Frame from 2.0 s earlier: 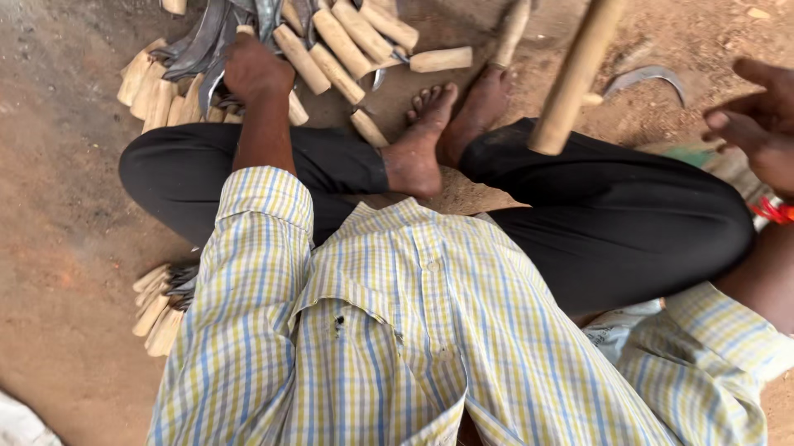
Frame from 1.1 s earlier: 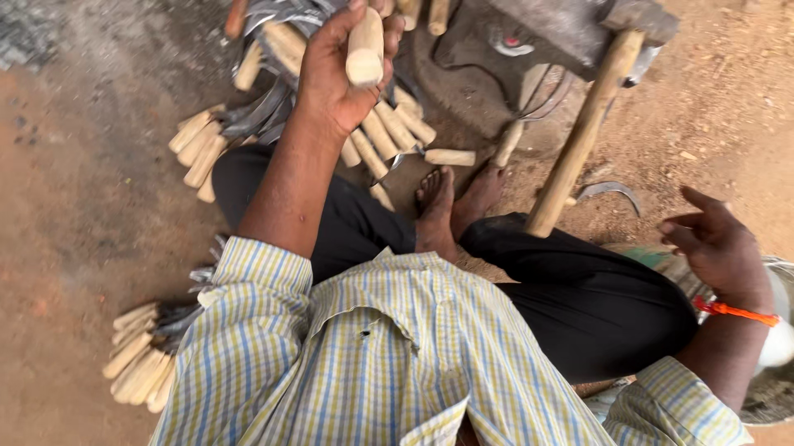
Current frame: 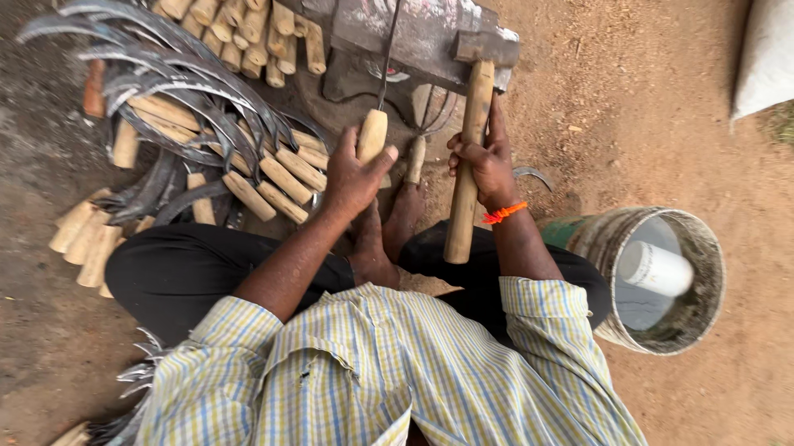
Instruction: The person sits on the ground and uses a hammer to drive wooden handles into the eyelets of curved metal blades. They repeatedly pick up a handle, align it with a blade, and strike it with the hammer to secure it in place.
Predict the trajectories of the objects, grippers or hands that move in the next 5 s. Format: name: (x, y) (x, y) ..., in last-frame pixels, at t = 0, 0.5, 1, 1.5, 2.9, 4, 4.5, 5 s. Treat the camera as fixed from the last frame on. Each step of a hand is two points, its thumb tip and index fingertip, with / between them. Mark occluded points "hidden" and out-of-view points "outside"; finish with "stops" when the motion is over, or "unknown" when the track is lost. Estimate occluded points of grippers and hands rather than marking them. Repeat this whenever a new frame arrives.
wooden-handled hammer: (475, 121) (575, 88) (546, 92) (517, 116) (485, 105) (544, 93) (542, 85) (548, 81)
curved sickle with wooden handle: (388, 62) (388, 88) (398, 85) (421, 82) (440, 61) (414, 78) (401, 84) (391, 86)
left hand: (395, 150)/(370, 121) (351, 171)/(359, 147) (355, 159)/(366, 138) (362, 142)/(385, 122) (379, 110)/(408, 91) (364, 147)/(381, 123) (351, 158)/(366, 131) (345, 169)/(359, 138)
right hand: (461, 150)/(495, 91) (554, 114)/(628, 96) (530, 98)/(581, 70) (506, 108)/(556, 72) (509, 120)/(541, 87) (547, 115)/(582, 74) (543, 108)/(604, 66) (535, 103)/(591, 75)

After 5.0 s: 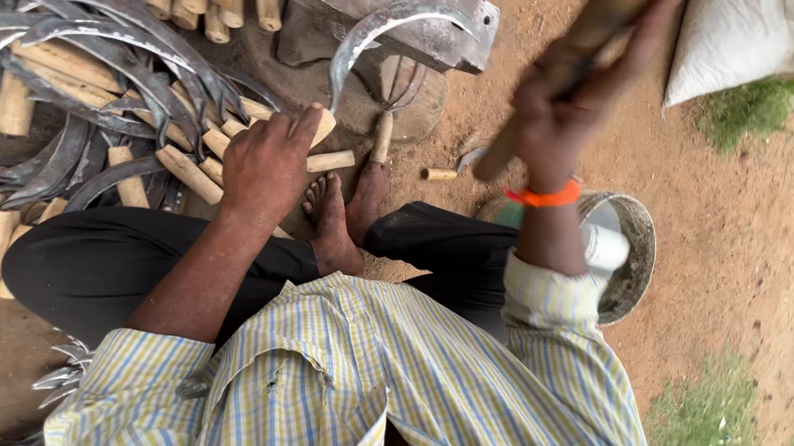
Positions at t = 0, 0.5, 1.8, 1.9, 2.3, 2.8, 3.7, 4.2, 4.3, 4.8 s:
wooden-handled hammer: (583, 43) (534, 59) (486, 70) (452, 83) (568, 47) (487, 68) (507, 70) (493, 70) (478, 80) (504, 74)
curved sickle with wooden handle: (352, 43) (334, 38) (336, 30) (361, 16) outside outside (389, 10) (400, 11) (401, 10) (405, 25)
left hand: (293, 147)/(311, 108) (278, 152)/(292, 112) (299, 136)/(285, 97) (317, 97)/(322, 76) (356, 59)/(358, 56) (358, 61)/(361, 58) (353, 78)/(355, 77) (365, 77)/(366, 77) (363, 80)/(365, 80) (354, 100)/(357, 94)
right hand: (526, 77)/(604, 45) (504, 63)/(564, 15) (470, 119)/(510, 60) (452, 131)/(465, 51) (502, 62)/(572, 0) (455, 97)/(468, 27) (485, 80)/(528, 37) (478, 96)/(498, 36) (477, 115)/(497, 47) (489, 111)/(526, 32)

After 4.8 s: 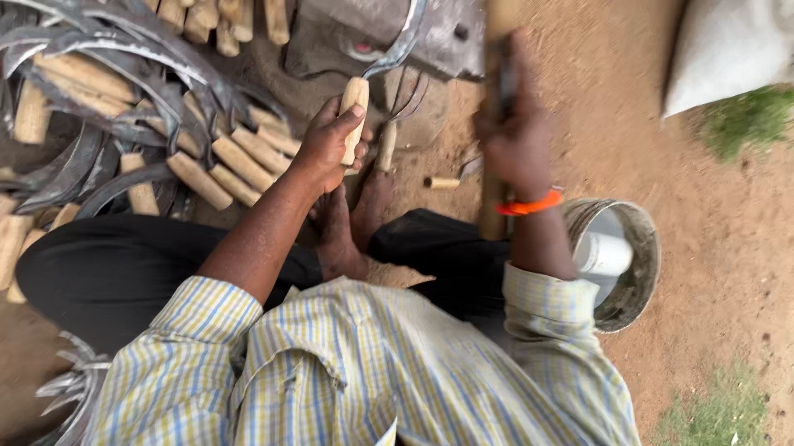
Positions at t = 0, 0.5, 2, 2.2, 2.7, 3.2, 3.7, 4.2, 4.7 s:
wooden-handled hammer: (500, 81) (533, 87) (489, 71) (532, 65) (493, 70) (481, 72) (467, 102) (471, 56) (461, 79)
curved sickle with wooden handle: (407, 37) (409, 42) (415, 70) (417, 70) (422, 54) (420, 75) (369, 42) (345, 26) (356, 17)
left hand: (358, 107)/(361, 103) (363, 110)/(365, 103) (343, 142)/(352, 137) (348, 141)/(356, 137) (356, 124)/(362, 116) (337, 151)/(346, 148) (328, 140)/(325, 101) (278, 116)/(306, 89) (320, 127)/(311, 69)
right hand: (487, 115)/(520, 41) (520, 124)/(578, 51) (504, 118)/(496, 48) (505, 97)/(545, 34) (488, 114)/(522, 50) (466, 115)/(488, 35) (466, 151)/(488, 83) (455, 99)/(479, 23) (455, 133)/(478, 62)

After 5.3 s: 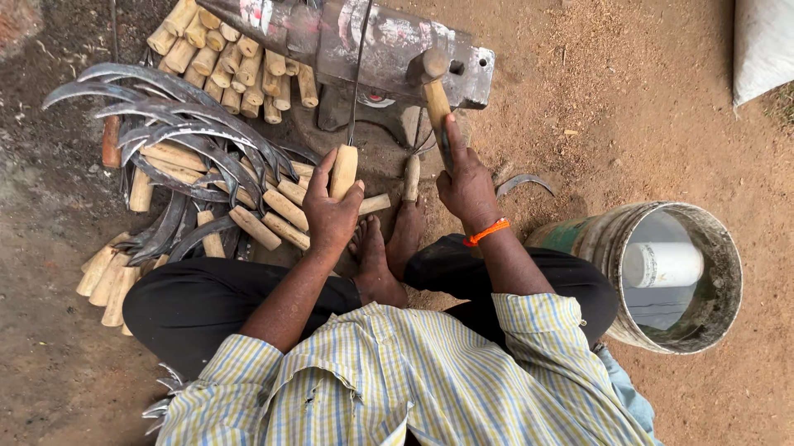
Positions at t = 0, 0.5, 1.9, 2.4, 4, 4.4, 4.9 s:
wooden-handled hammer: (444, 130) (483, 102) (461, 94) (457, 124) (444, 123) (450, 133) (456, 133)
curved sickle with wooden handle: (357, 81) (338, 115) (407, 148) (365, 109) (289, 48) (273, 36) (202, 73)
left hand: (360, 185)/(336, 151) (309, 208)/(319, 176) (342, 240)/(358, 229) (354, 219)/(332, 183) (313, 171)/(284, 135) (287, 157)/(267, 121) (220, 168)/(203, 157)
right hand: (447, 178)/(453, 117) (470, 138)/(497, 74) (454, 128)/(460, 57) (467, 172)/(470, 111) (437, 159)/(458, 98) (441, 158)/(469, 108) (449, 157)/(473, 111)

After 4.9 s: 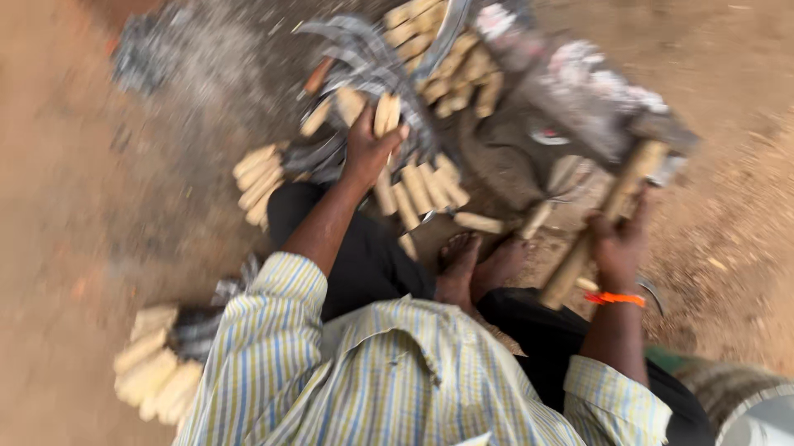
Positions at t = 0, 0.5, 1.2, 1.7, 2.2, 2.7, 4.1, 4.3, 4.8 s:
wooden-handled hammer: (617, 201) (629, 297) (631, 288) (636, 212) (616, 223) (620, 230) (646, 212) (706, 204) (780, 207)
curved sickle with wooden handle: (437, 50) (320, 222) (223, 364) hidden hidden hidden hidden hidden hidden
curved sickle with wooden handle: hidden hidden hidden hidden (393, 132) (412, 137) (503, 86) (465, 124) (485, 126)
left hand: (403, 129)/(395, 114) (170, 335)/(155, 322) (211, 389)/(186, 385) (397, 166)/(386, 158) (397, 189)/(388, 183) (403, 123)/(411, 124) (534, 122)/(523, 103) (551, 133)/(541, 126) (591, 142)/(579, 139)
right hand: (596, 219)/(646, 189) (656, 307)/(685, 294) (655, 267)/(668, 265) (615, 238)/(663, 207) (593, 226)/(661, 201) (598, 235)/(654, 210) (608, 234)/(675, 203) (642, 229)/(708, 212) (713, 234)/(718, 207)

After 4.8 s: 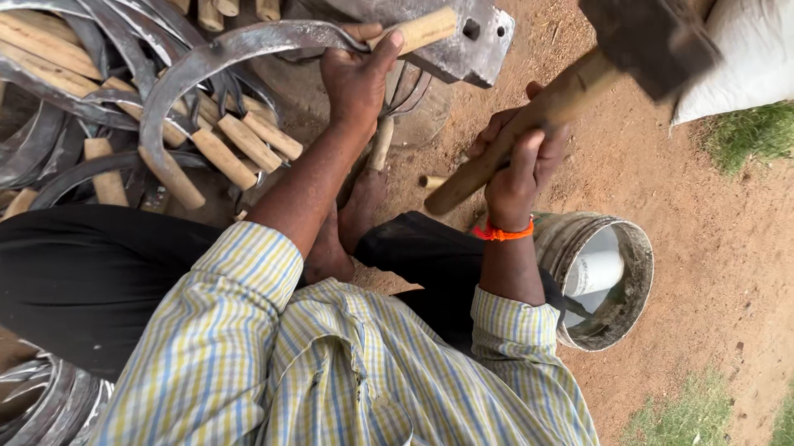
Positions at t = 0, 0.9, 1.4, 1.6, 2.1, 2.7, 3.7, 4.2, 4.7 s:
wooden-handled hammer: (573, 93) (508, 89) (471, 84) (495, 86) (546, 95) (466, 92) (462, 77) (514, 74) (470, 79)
curved sickle with wooden handle: (254, 40) (267, 26) (264, 22) (263, 23) (346, 189) (348, 186) (344, 180) (343, 178) (341, 172)
left hand: (394, 39)/(380, 34) (394, 35)/(377, 29) (392, 35)/(375, 28) (393, 40)/(376, 32) (400, 95)/(413, 88) (409, 86)/(414, 76) (410, 78)/(408, 71) (409, 80)/(407, 69) (403, 69)/(407, 61)
right hand: (524, 136)/(524, 100) (477, 110)/(473, 94) (470, 102)/(464, 95) (471, 108)/(463, 100) (545, 131)/(511, 102) (464, 122)/(457, 116) (465, 105)/(458, 94) (489, 103)/(476, 86) (466, 95)/(459, 101)

